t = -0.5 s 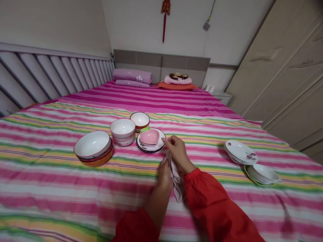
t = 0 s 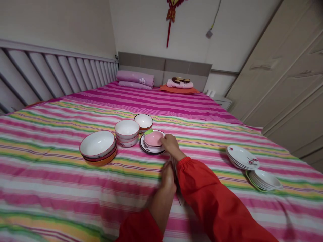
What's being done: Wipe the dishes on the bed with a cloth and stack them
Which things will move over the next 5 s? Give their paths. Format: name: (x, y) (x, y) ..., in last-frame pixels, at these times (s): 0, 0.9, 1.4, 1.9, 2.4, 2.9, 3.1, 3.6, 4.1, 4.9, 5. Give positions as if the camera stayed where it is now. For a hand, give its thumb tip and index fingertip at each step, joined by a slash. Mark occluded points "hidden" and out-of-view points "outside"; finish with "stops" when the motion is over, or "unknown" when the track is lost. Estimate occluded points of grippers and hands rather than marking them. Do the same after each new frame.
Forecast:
pale pink cloth: (179, 178) (180, 175) (184, 167) (188, 172) (185, 169) (185, 172) (189, 173) (186, 164) (179, 164) (182, 173) (185, 176)
pink strawberry-shaped dish: (154, 138) (195, 154) (184, 154) (189, 157) (188, 159) (186, 160) (191, 160) (186, 161) (190, 157) (194, 164) (195, 162)
right hand: (162, 139)/(162, 142) (197, 163)/(199, 154) (187, 167)/(189, 151) (197, 162)/(197, 151) (194, 163)/(193, 152) (193, 161)/(191, 153) (197, 160)/(195, 153) (192, 163)/(189, 155) (196, 161)/(197, 151) (200, 160)/(196, 160) (202, 160)/(198, 160)

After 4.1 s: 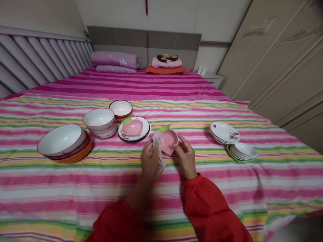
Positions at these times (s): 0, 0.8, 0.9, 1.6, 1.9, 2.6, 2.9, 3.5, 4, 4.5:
pale pink cloth: (158, 149) (162, 157) (164, 159) (174, 156) (162, 161) (166, 165) (170, 164) (175, 171) (161, 168) (159, 165)
pink strawberry-shaped dish: (168, 141) (171, 147) (173, 145) (169, 144) (176, 141) (170, 149) (177, 143) (171, 144) (168, 148) (168, 146)
left hand: (158, 144)/(159, 140) (165, 147)/(164, 146) (167, 148)/(167, 148) (172, 160)/(178, 156) (158, 155)/(160, 150) (161, 143)/(170, 142) (165, 144)/(171, 143) (172, 148)/(172, 144) (164, 144)/(162, 152) (158, 140)/(158, 148)
right hand: (173, 144)/(177, 134) (177, 143)/(175, 143) (180, 142)/(177, 143) (177, 140)/(175, 150) (185, 137)/(181, 147) (175, 141)/(174, 148) (184, 137)/(184, 148) (180, 138)/(182, 149) stops

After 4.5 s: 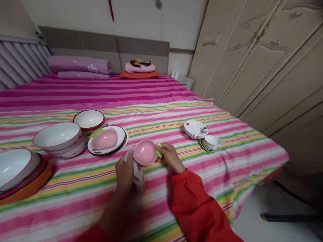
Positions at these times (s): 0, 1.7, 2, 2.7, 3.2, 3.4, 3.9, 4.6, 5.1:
pale pink cloth: (137, 175) hidden (133, 160) (140, 167) (148, 168) (142, 160) (147, 160) (139, 154) (144, 154)
pink strawberry-shaped dish: (145, 153) (174, 127) stops
pink strawberry-shaped dish: (104, 138) (105, 140) (111, 137) (145, 148) (142, 147) (141, 151) (144, 149) (144, 153) (148, 145)
right hand: (156, 145)/(159, 151) (113, 137)/(115, 136) (120, 139)/(118, 137) (147, 155)/(152, 140) (150, 152)/(152, 141) (146, 155)/(148, 144) (151, 151)/(153, 142) (151, 149)/(151, 142) (154, 148)/(158, 139)

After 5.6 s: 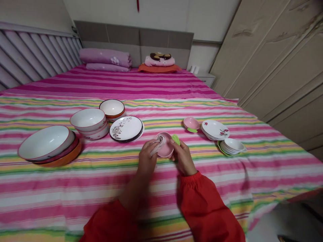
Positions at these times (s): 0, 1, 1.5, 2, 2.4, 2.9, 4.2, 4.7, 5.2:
pale pink cloth: (157, 145) (149, 150) (154, 152) (169, 148) (160, 149) (157, 148) (162, 153) stops
pink strawberry-shaped dish: (165, 145) (161, 147) (165, 151) (175, 140) (169, 142) (167, 143) (153, 145) (177, 122) (192, 121)
left hand: (155, 150)/(160, 142) (146, 138)/(151, 136) (154, 140)/(161, 139) (176, 161)/(177, 146) (163, 152)/(161, 141) (162, 149)/(161, 140) (147, 139)/(156, 136) (153, 144)/(158, 139) (154, 145)/(160, 140)
right hand: (171, 139)/(169, 143) (167, 146)/(168, 145) (165, 146)/(167, 149) (172, 142)/(171, 146) (164, 149)/(167, 154) (168, 142)/(173, 152) (165, 146)/(167, 153) (186, 126)/(184, 134) (197, 121)/(194, 128)

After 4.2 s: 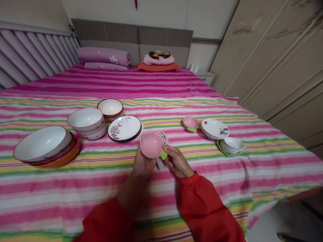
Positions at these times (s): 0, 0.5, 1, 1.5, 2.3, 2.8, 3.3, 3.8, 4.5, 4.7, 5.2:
pale pink cloth: (161, 153) (160, 152) (161, 153) (161, 154) (162, 152) (150, 154) (123, 175) (127, 170) (127, 170) (125, 170) (129, 162)
pink strawberry-shaped dish: (152, 145) (176, 122) (191, 120) stops
black-rimmed floral plate: (125, 128) (125, 128) (125, 128) (125, 128) (125, 128) (125, 128) (125, 128) (124, 128) (131, 133) (142, 143) (154, 156)
left hand: (146, 139)/(155, 135) (151, 144)/(157, 139) (153, 144)/(159, 140) (153, 145)/(159, 140) (159, 144)/(160, 145) (147, 142)/(147, 139) (112, 155)/(113, 162) (121, 153)/(120, 160) (120, 154)/(119, 160) (118, 153)/(117, 158) (128, 158)/(127, 152)
right hand: (163, 146)/(166, 153) (185, 126)/(183, 133) (196, 120)/(194, 127) (195, 121)/(194, 129) (166, 135)/(169, 137) (159, 140)/(162, 146) (157, 141)/(159, 149) (137, 130)/(143, 137) (140, 132)/(147, 136) (155, 143)/(162, 145) (169, 152)/(166, 144)

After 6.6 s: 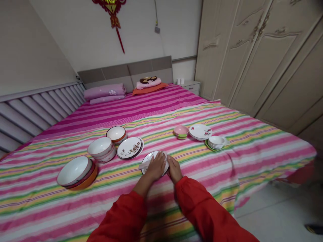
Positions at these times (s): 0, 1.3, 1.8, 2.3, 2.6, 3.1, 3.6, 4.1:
pale pink cloth: (155, 158) (137, 166) (158, 160) (146, 171) (149, 163) (142, 164) (152, 159) (146, 167)
left hand: (165, 161)/(166, 154) (151, 165)/(151, 158) (166, 164)/(167, 159) (158, 178)/(160, 170) (153, 165)/(154, 163) (144, 155)/(144, 153) (167, 158)/(170, 154) (151, 172)/(153, 164)
right hand: (168, 156)/(163, 155) (166, 157)/(163, 155) (167, 157)/(162, 156) (165, 158)/(164, 153) (167, 156)/(163, 153) (167, 159)/(167, 160) (168, 156)/(170, 160) (168, 156)/(170, 161)

